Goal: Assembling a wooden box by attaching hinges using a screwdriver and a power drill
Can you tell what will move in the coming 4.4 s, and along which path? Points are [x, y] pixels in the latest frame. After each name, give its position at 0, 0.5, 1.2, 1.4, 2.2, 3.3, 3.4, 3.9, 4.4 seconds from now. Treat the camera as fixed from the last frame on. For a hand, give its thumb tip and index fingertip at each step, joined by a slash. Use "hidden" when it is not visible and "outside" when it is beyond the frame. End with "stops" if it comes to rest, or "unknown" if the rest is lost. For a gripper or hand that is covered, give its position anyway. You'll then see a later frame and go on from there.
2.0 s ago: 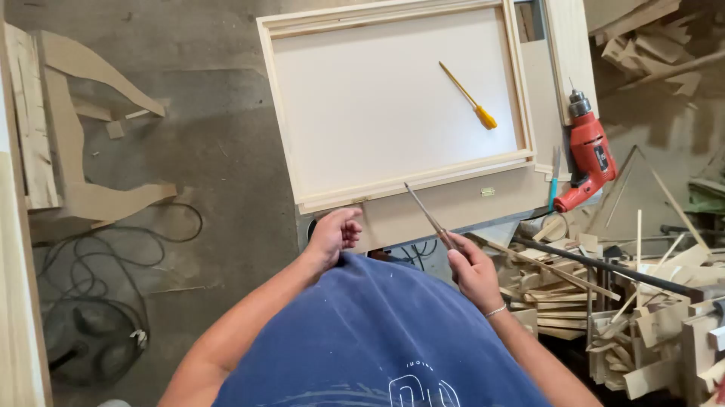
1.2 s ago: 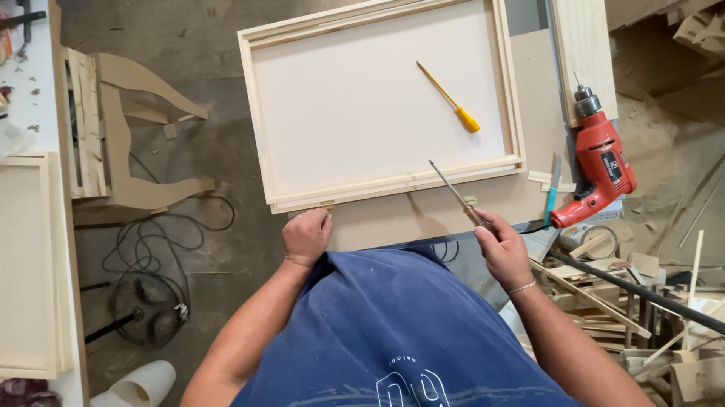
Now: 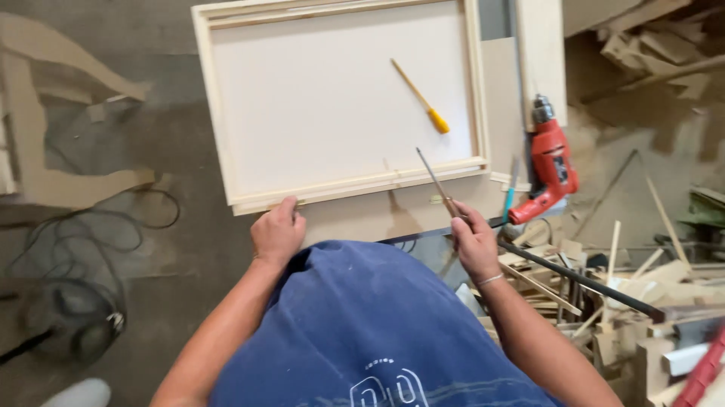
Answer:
amber-handled screwdriver: [443, 192] [510, 150] [497, 150] stops
small brass hinge: [436, 199] [436, 199] [433, 200] [436, 210] [445, 218] [417, 193] stops
left hand: [297, 215]/[295, 203] [318, 204]/[308, 207] [292, 211]/[281, 211] [287, 214]/[278, 210] [345, 225]/[341, 216] [413, 199]/[407, 197] stops
right hand: [458, 217]/[455, 199] [503, 177]/[516, 155] [439, 212]/[441, 201] [440, 218]/[444, 210] [455, 223]/[457, 220] [426, 195]/[425, 189] stops

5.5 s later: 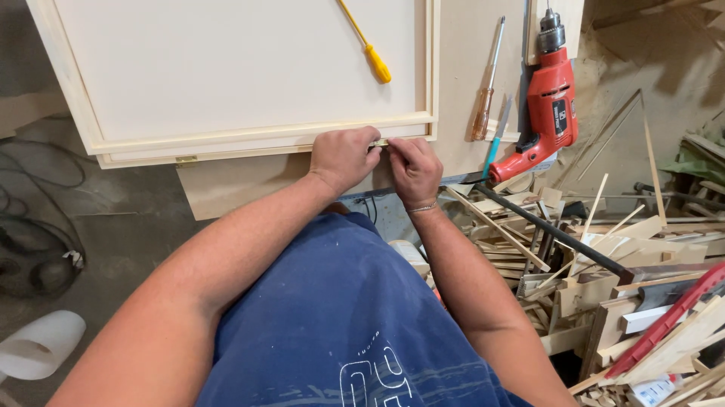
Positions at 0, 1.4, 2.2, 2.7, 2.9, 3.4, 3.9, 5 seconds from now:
red power drill: [552, 103] [552, 103] [552, 103] [552, 103] [551, 106] [551, 105] [554, 108] [569, 164]
right hand: [391, 146]/[388, 140] [393, 146]/[389, 141] [399, 152]/[398, 145] [519, 169]/[542, 174] [529, 159]/[527, 165] [535, 150]/[518, 157] [536, 149]/[517, 156] [560, 226]/[555, 201]

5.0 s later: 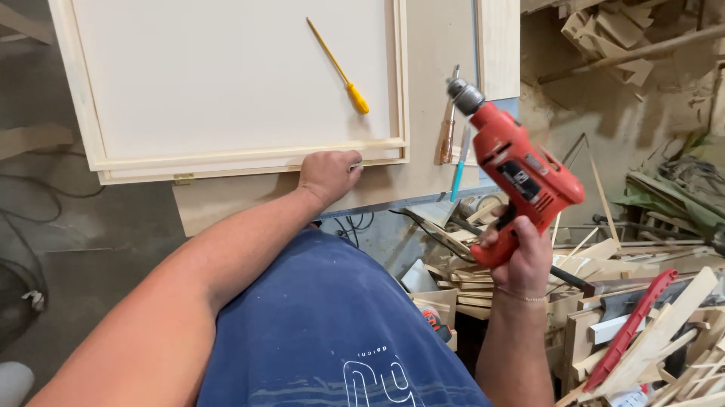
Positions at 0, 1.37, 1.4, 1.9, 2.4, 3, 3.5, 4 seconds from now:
red power drill: [521, 170] hidden hidden [355, 120] [354, 115] [350, 115] [352, 118] [348, 123]

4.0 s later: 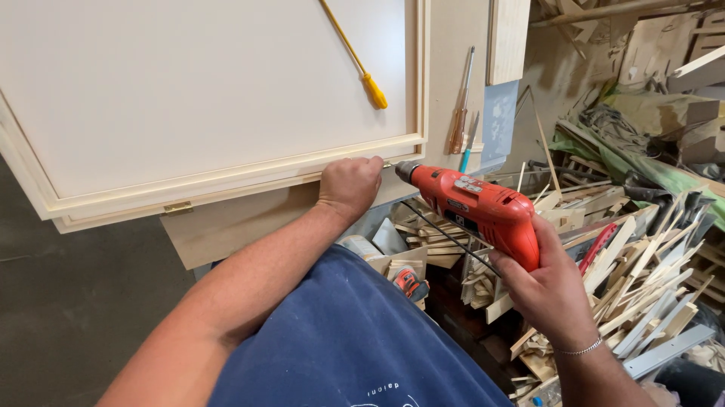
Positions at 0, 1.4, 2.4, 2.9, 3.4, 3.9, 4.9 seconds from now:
red power drill: [478, 205] [474, 214] [469, 213] [470, 211] [465, 211] [582, 242] [518, 112]
left hand: [369, 174]/[370, 175] [376, 168]/[372, 172] [375, 168]/[372, 171] [375, 170]/[372, 172] [374, 170]/[371, 171] [376, 167]/[368, 171] [381, 173]/[372, 157]
right hand: [496, 256]/[515, 216] [489, 261]/[514, 215] [482, 264]/[507, 213] [481, 261]/[506, 209] [477, 260]/[503, 208] [587, 302]/[616, 267] [519, 143]/[504, 137]

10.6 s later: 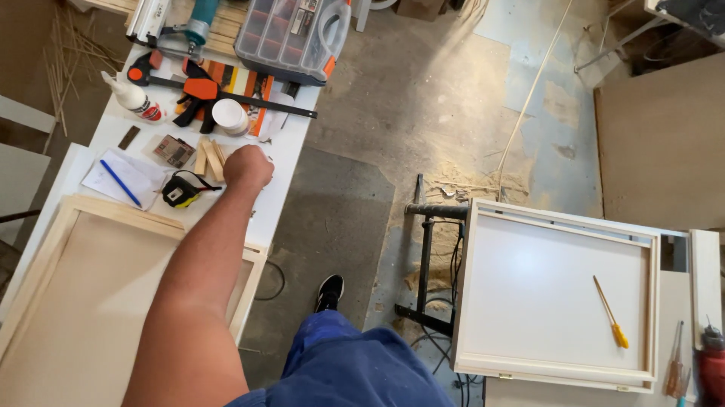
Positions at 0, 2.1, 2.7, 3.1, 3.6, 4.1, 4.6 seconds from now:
small screw: hidden hidden outside outside outside outside [632, 387]
left hand: [266, 163]/[261, 164] [322, 203]/[325, 207] outside outside outside outside [642, 390]/[640, 383]

